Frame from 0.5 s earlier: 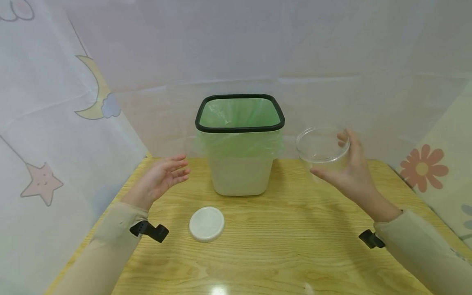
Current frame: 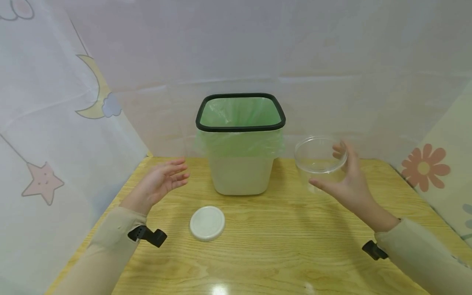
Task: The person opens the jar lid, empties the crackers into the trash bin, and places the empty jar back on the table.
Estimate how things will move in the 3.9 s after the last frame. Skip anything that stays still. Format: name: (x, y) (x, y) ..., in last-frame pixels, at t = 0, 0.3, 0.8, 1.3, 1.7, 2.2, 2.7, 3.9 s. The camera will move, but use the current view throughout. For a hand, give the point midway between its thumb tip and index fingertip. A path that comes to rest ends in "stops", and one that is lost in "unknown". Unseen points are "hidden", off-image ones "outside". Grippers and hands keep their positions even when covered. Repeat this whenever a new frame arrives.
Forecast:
clear plastic jar: (320, 164) (317, 169) (311, 178) (309, 182) (306, 185) (304, 192) (301, 198) (294, 211)
left hand: (187, 163) (188, 166) (191, 173) (191, 175) (192, 177) (193, 181) (193, 184) (193, 192)
right hand: (332, 160) (328, 167) (323, 176) (320, 180) (318, 183) (315, 188) (312, 194) (305, 209)

